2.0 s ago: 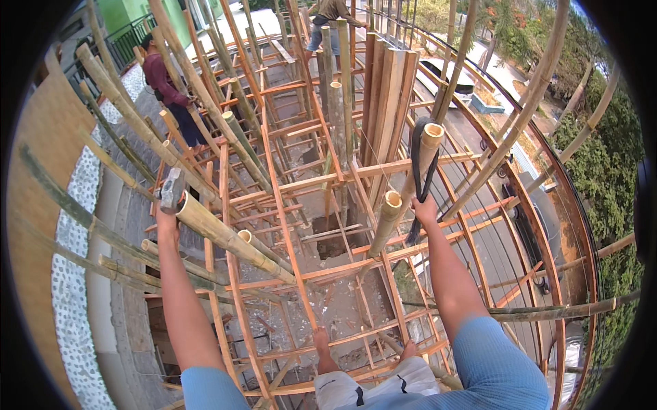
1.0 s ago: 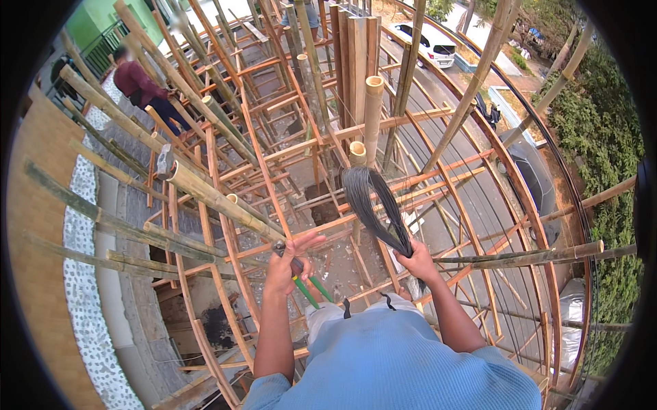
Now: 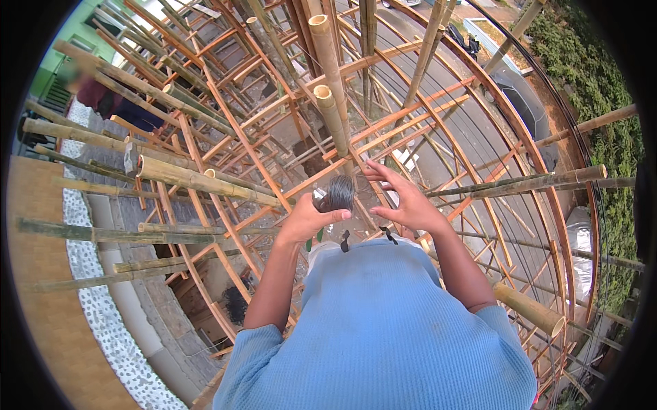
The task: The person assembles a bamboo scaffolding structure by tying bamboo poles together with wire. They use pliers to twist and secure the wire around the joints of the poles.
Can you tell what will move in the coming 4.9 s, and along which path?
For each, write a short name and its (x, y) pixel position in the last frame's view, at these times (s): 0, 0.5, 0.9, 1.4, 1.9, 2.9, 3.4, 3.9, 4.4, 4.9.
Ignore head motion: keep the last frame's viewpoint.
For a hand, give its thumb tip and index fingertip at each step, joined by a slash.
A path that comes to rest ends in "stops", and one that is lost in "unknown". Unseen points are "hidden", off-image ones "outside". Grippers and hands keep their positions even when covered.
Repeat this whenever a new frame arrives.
looped bundle of dark tie wire: (338, 195) (340, 204) (339, 199) (327, 188) (332, 192) (359, 215) (350, 210) (341, 87) (346, 48) (340, 57)
green-handled pliers: (314, 225) (317, 230) (316, 213) (301, 219) (308, 223) (322, 226) (326, 227) (299, 95) (304, 41) (286, 52)
thin strand of tie wire: hidden hidden hidden (372, 199) (368, 204) (369, 228) (603, 202) (489, 196) (468, 207) (445, 205)
left hand: (350, 212)/(345, 200) (345, 218)/(339, 204) (342, 209)/(336, 199) (317, 195)/(313, 194) (331, 203)/(323, 197) (362, 217)/(357, 209) (341, 201)/(337, 196) (327, 64)/(315, 69) outside/(307, 15) (292, 13)/(284, 30)
right hand: (373, 207)/(370, 168) (369, 214)/(372, 211) (366, 207)/(369, 211) (384, 209)/(382, 208) (379, 218)/(389, 209) (370, 234)/(381, 239) (624, 207)/(615, 206) (495, 189)/(489, 194) (471, 206)/(465, 211) (445, 201)/(439, 208)

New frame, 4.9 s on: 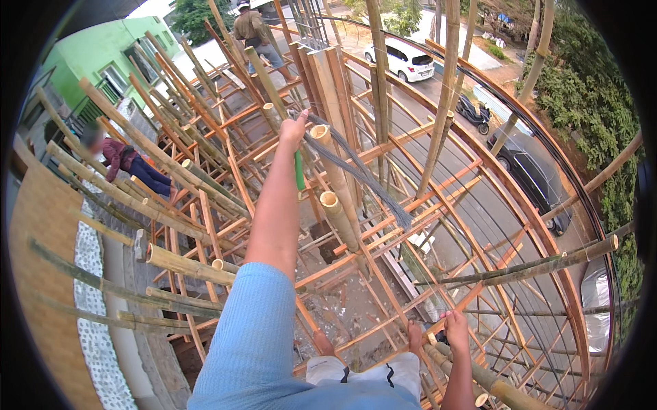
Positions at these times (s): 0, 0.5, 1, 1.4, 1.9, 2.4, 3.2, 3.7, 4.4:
looped bundle of dark tie wire: (349, 167) (362, 169) (347, 164) stops
green-handled pliers: (298, 159) (313, 170) (312, 171) (315, 189) (328, 190) (329, 194) (331, 201) stops
thin strand of tie wire: (448, 315) (454, 319) (447, 323) (449, 319) (451, 336) (451, 336) (411, 329) (330, 273) (340, 294)
left hand: (306, 113)/(299, 130) (314, 119)/(314, 137) (315, 125)/(314, 137) (297, 157)/(309, 168) (324, 169)/(327, 174) (332, 187)/(337, 190) (396, 303)/(401, 291) (281, 276)/(278, 282) (291, 333)/(291, 341)
right hand: (448, 311)/(442, 318) (454, 318)/(447, 324) (448, 319)/(442, 325) (453, 315)/(446, 321) (456, 333)/(448, 339) (455, 334)/(448, 340) (417, 333)/(414, 336) (389, 305)/(388, 298) (399, 249)/(396, 251)

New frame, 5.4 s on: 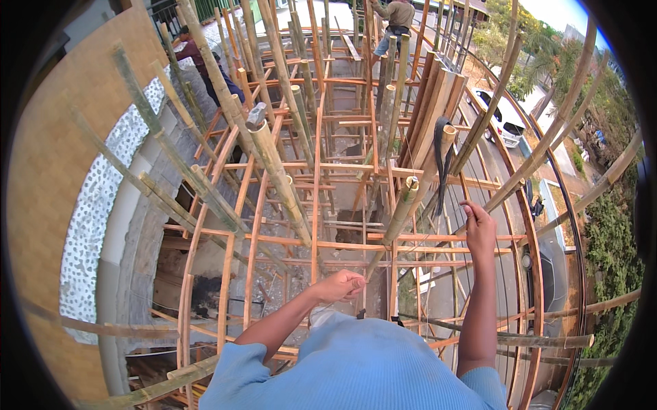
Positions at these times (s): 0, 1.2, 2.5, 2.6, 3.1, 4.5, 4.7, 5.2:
thin strand of tie wire: (416, 241) (362, 255) (341, 270) (358, 251) (327, 276) (346, 266) (327, 275) (335, 243)
left hand: (362, 271)/(349, 286) (305, 239)/(307, 257) (301, 245)/(301, 260) (317, 253)/(315, 267) (288, 232)/(287, 248) (276, 246)/(266, 250) (257, 259)/(244, 261) (272, 252)/(286, 258)
right hand: (466, 210)/(462, 210) (420, 265)/(421, 267) (395, 284)/(385, 279) (411, 244)/(401, 240) (395, 307)/(393, 304) (450, 256)/(438, 274) (420, 277)/(425, 293) (423, 247)/(405, 229)

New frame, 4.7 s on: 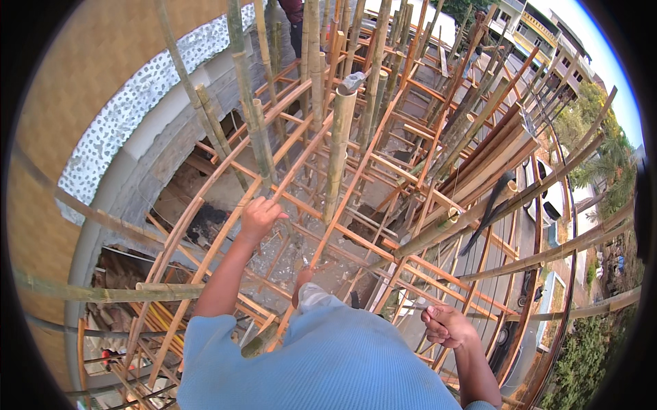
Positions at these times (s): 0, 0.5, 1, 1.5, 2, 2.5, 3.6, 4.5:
thin strand of tie wire: (351, 263) (375, 237) (330, 262) (374, 276) (372, 305) (366, 291) (377, 300) (383, 306)
left hand: (286, 216)/(273, 212) (307, 217)/(315, 228) (271, 229)/(287, 237) (354, 280)/(349, 277) (359, 284)/(345, 287) (346, 271)/(335, 280) (371, 297)/(362, 307) (378, 296)/(366, 306)
right hand: (433, 304)/(431, 321) (454, 279)/(444, 255) (368, 293)/(367, 292) (399, 285)/(392, 287) (397, 325)/(380, 328) (395, 313)/(386, 312) (391, 300)/(390, 297) (393, 313)/(390, 306)

